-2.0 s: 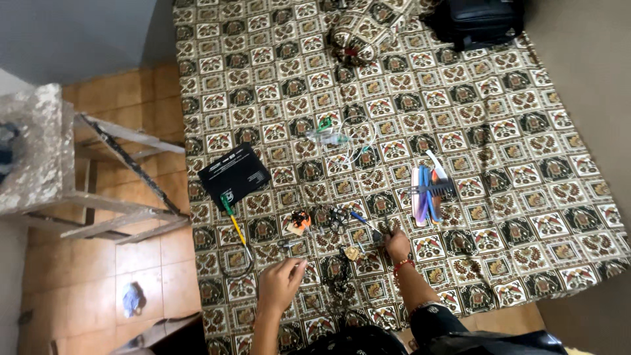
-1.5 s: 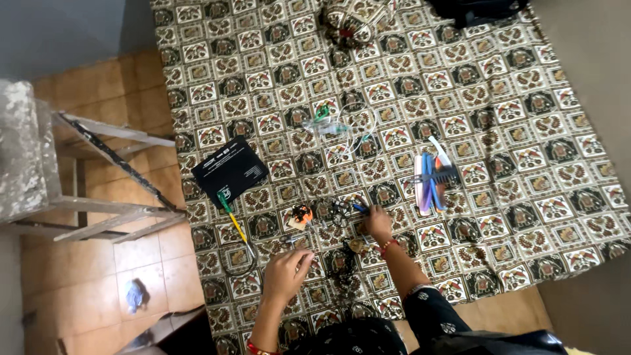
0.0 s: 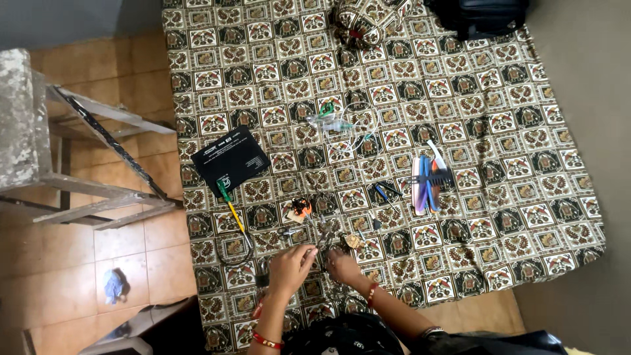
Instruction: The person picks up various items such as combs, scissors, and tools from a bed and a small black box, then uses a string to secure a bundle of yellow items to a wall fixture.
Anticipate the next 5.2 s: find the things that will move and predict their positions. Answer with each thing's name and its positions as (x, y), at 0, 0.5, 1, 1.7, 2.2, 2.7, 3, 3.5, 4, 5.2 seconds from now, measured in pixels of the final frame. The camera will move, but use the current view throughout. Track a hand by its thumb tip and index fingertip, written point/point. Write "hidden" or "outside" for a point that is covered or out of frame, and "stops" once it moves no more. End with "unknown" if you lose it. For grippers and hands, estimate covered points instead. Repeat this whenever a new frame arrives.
metal key ring with keys: (330, 242) (333, 221) (318, 200) (339, 224) (295, 238) (301, 249) (304, 250) (304, 251) (309, 255) (312, 257)
left hand: (313, 253)/(312, 250) (301, 251)/(300, 248) (302, 242)/(301, 241) (295, 239)/(298, 233) (267, 243)/(285, 234) (284, 272)/(287, 243) (294, 276)/(290, 245) (291, 268)/(297, 253) (291, 266)/(299, 262) (304, 275)/(304, 264)
right hand: (328, 261)/(329, 252) (337, 208)/(341, 209) (320, 193)/(324, 185) (337, 217)/(334, 218) (310, 244)/(302, 238) (313, 261)/(308, 245) (315, 259)/(311, 251) (315, 262)/(310, 245) (317, 263)/(312, 251) (321, 268)/(319, 265)

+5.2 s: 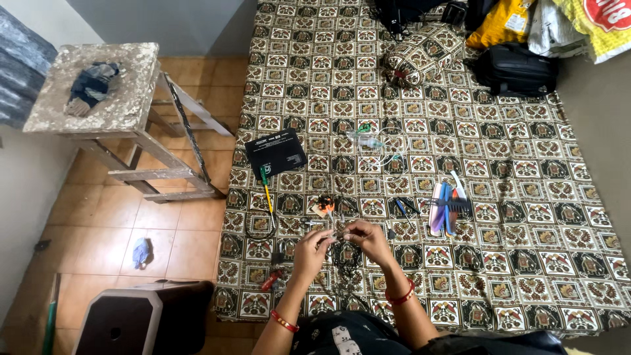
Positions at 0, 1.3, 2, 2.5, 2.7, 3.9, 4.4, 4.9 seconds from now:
metal key ring with keys: (337, 236) (335, 231) (350, 235) (354, 240) (346, 243) (282, 235) (280, 232) (299, 225)
left hand: (330, 240)/(331, 231) (320, 229)/(328, 228) (340, 235)/(346, 232) (345, 241)/(352, 237) (338, 243)/(346, 240) (279, 242)/(271, 236) (278, 241)/(280, 230) (286, 236)/(286, 228)
right hand: (345, 237)/(344, 234) (351, 229)/(341, 224) (361, 236)/(357, 237) (366, 238)/(360, 236) (354, 239)/(349, 238) (291, 238)/(290, 233) (284, 237)/(284, 231) (300, 227)/(302, 228)

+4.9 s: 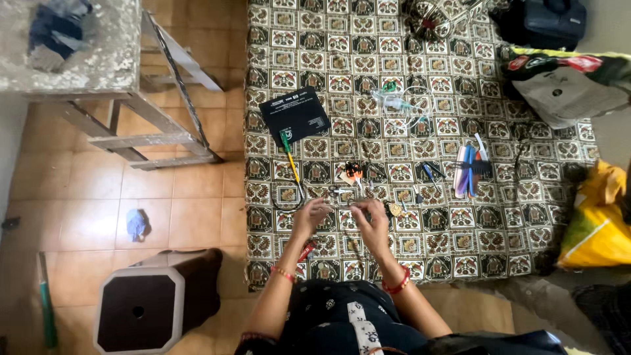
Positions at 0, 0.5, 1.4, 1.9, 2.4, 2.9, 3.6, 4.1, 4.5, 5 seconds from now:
metal key ring with keys: (350, 207) (370, 193) (390, 224) (395, 199) (387, 192) (360, 201) (354, 230) (354, 237) (340, 243) (340, 249)
red keychain: (307, 250) (307, 250) (307, 250) (307, 250) (307, 250) (307, 250) (312, 265) (316, 275) (322, 260) (330, 271)
black charger with cable: hidden (313, 228) (318, 220) (330, 216) (328, 211) (299, 227) (280, 241) stops
left hand: (327, 215)/(325, 205) (323, 227)/(300, 226) (323, 235)/(306, 227) (332, 223)/(318, 218) (340, 212)/(325, 203) (308, 224)/(303, 217) (326, 275)/(316, 255) (323, 254)/(322, 251) (322, 246)/(322, 238) (329, 252)/(329, 247)
right hand: (353, 209)/(353, 209) (378, 189)/(373, 190) (397, 223)/(388, 222) (401, 196)/(393, 195) (392, 196)/(385, 193) (366, 201)/(357, 197) (360, 232)/(353, 228) (361, 238)/(352, 235) (355, 237)/(345, 236) (351, 243)/(345, 240)

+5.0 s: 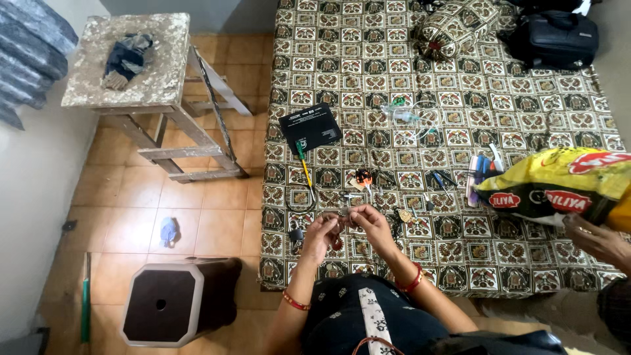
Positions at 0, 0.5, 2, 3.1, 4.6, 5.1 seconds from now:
red keychain: (336, 241) (347, 230) (338, 237) (333, 230) (337, 231) (329, 229)
right hand: (354, 214)/(349, 213) (357, 215)/(349, 218) (357, 219)/(355, 217) (360, 226)/(359, 224) (349, 229)/(351, 212) (355, 231)/(351, 217)

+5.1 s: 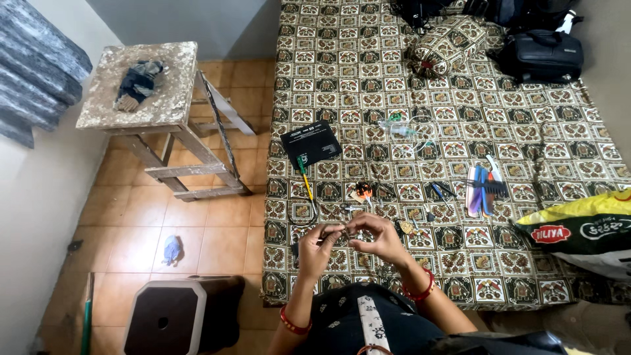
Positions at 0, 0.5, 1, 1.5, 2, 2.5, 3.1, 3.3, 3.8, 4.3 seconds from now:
metal key ring with keys: (345, 231) (344, 231) (333, 216) (332, 230) (336, 224) (338, 230) (339, 233) stops
red keychain: (325, 240) (297, 235) (334, 254) (341, 252) (333, 239) (336, 241) (342, 242) stops
left hand: (339, 232)/(341, 229) (334, 231)/(339, 228) (324, 225)/(327, 222) (320, 221)/(335, 216) (324, 224)/(335, 225) (326, 224)/(331, 225) (331, 226)/(336, 222) (330, 226)/(332, 224) stops
right hand: (351, 242)/(347, 229) (352, 242)/(349, 230) (363, 221)/(356, 216) (358, 219)/(348, 223) (357, 218)/(355, 217) (344, 233)/(342, 233) (346, 231)/(344, 232) (344, 232)/(342, 231) (337, 233)/(334, 230) (343, 230)/(339, 231)

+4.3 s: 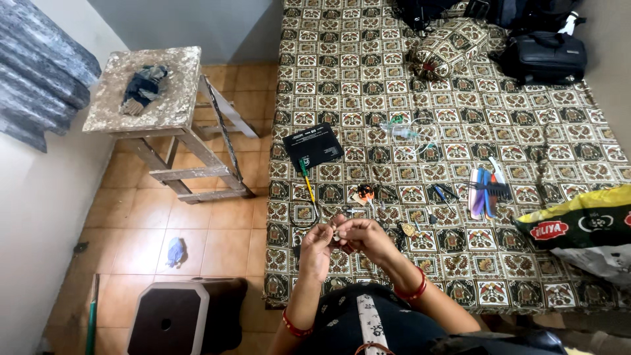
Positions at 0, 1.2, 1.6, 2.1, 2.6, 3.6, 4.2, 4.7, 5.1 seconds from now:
metal key ring with keys: (337, 237) (340, 233) (342, 229) (349, 221) (348, 222) (347, 220) (361, 210) (365, 207) (365, 198)
red keychain: (346, 247) hidden hidden hidden (350, 230) hidden (352, 234) (365, 222) (356, 221)
left hand: (329, 227)/(332, 230) (334, 233)/(333, 231) (344, 236)/(343, 235) (348, 236)/(344, 240) (345, 231)/(346, 239) (338, 217)/(340, 234) (353, 203)/(369, 207) (358, 199)/(372, 197) (360, 195)/(365, 200)
right hand: (344, 232)/(340, 233) (348, 235)/(345, 229) (351, 232)/(348, 229) (357, 220)/(354, 220) (356, 222)/(354, 222) (356, 218)/(350, 218) (364, 209)/(360, 212) (372, 206)/(363, 201) (363, 202)/(365, 206)

